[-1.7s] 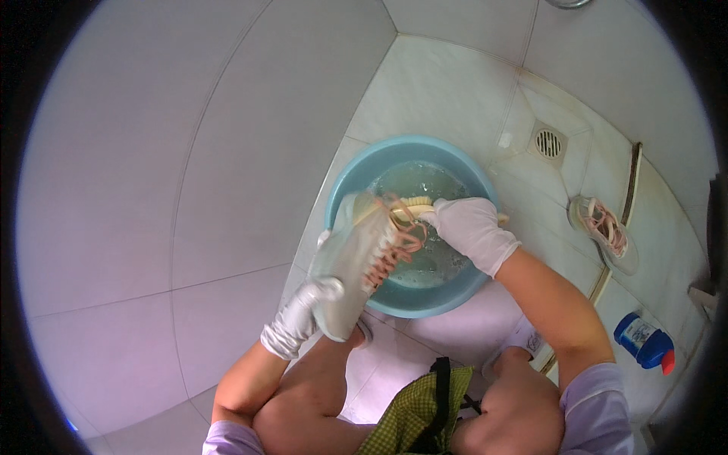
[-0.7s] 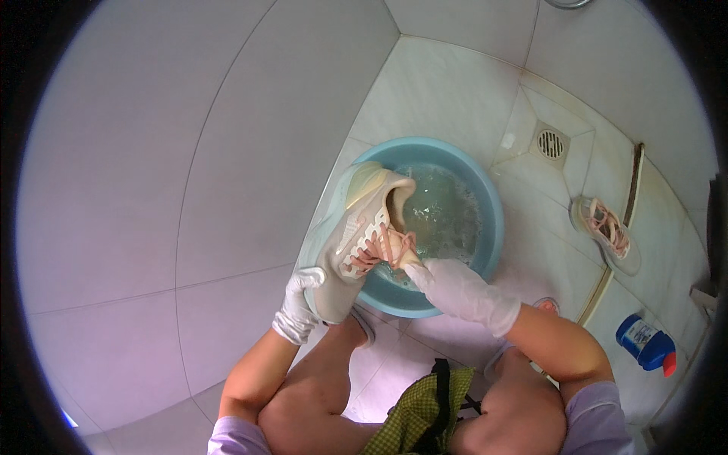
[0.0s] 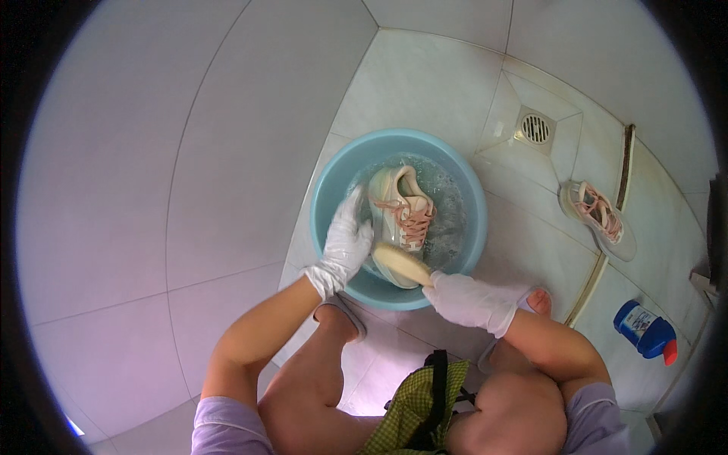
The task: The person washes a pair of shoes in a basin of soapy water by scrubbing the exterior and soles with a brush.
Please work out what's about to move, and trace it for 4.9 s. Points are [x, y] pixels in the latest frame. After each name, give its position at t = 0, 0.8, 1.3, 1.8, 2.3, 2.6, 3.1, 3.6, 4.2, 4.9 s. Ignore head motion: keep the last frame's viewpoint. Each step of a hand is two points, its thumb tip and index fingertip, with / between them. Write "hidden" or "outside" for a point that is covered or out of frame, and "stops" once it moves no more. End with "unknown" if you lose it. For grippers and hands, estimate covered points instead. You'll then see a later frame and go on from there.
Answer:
white sneaker with pink laces: [399, 223] [381, 232] [389, 230] [377, 253] [355, 278] [344, 276] [336, 283] [342, 287] [345, 280] [335, 279]
beige shoe brush: [412, 268] [459, 256] [467, 203] [454, 191] [397, 230] [388, 225] [403, 216] [381, 239] [392, 270] [465, 175]
left hand: [373, 225]/[369, 199] [409, 227]/[412, 218] [414, 254]/[397, 233] [397, 258]/[391, 254] [367, 273]/[380, 258] [367, 264]/[375, 251] [359, 267]/[373, 253] [362, 272]/[370, 257] [356, 295]/[368, 264] [341, 237]/[355, 239]
right hand: [430, 288]/[438, 290] [489, 277]/[498, 274] [495, 245]/[493, 230] [494, 230]/[494, 210] [429, 221]/[432, 218] [410, 226]/[423, 219] [429, 219]/[437, 217] [417, 234]/[427, 228] [414, 263]/[429, 260] [493, 197]/[506, 219]

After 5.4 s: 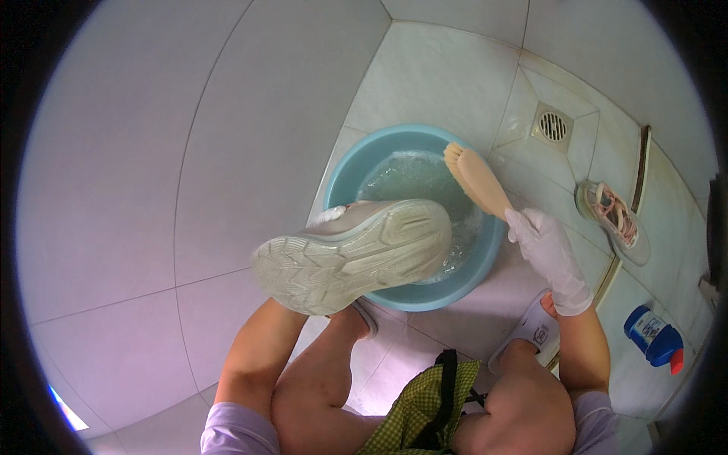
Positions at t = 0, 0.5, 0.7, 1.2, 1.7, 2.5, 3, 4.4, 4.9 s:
white sneaker with pink laces: [353, 256] [415, 232] [409, 224] [410, 219] [399, 217] [420, 229] [442, 230] [428, 218] [430, 218]
beige shoe brush: [485, 189] [497, 191] [518, 185] [473, 212] [467, 229] [452, 262] [456, 233] [484, 229] [487, 229]
left hand: [356, 216]/[370, 207] [416, 201]/[418, 200] [407, 195]/[407, 197] [402, 237]/[404, 232] [376, 240]/[366, 211] [404, 240]/[439, 206] [418, 234]/[452, 205] [415, 225]/[449, 199] [417, 222]/[444, 197]
right hand: [509, 212]/[518, 242] [523, 219]/[527, 245] [538, 217]/[540, 242] [507, 234]/[513, 220] [434, 230]/[436, 230] [492, 273]/[492, 249] [470, 236]/[481, 224] [504, 218]/[501, 220] [503, 214]/[503, 219]

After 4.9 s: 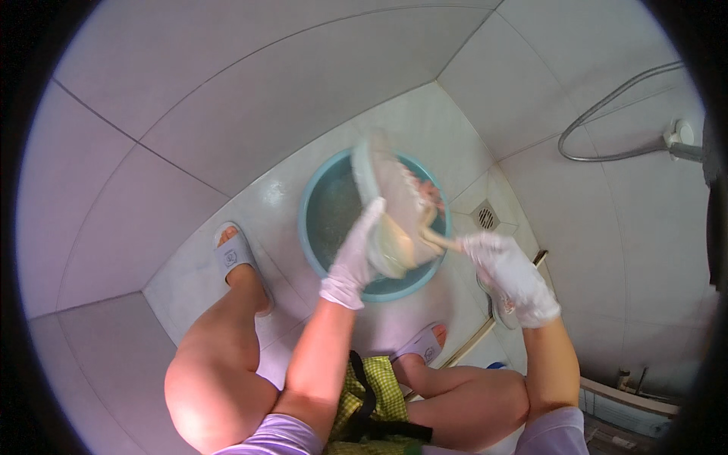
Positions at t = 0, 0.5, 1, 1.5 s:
white sneaker with pink laces: [394, 208] [420, 209] [414, 208] [388, 199]
beige shoe brush: [439, 240] [458, 217] [453, 220] [433, 253]
left hand: [388, 204]/[409, 201] [400, 206]/[408, 198] [394, 202]/[414, 199] [380, 204]/[389, 195]
right hand: [462, 233]/[454, 239] [455, 224]/[446, 228] [464, 228]/[453, 229] [462, 260]/[453, 260]

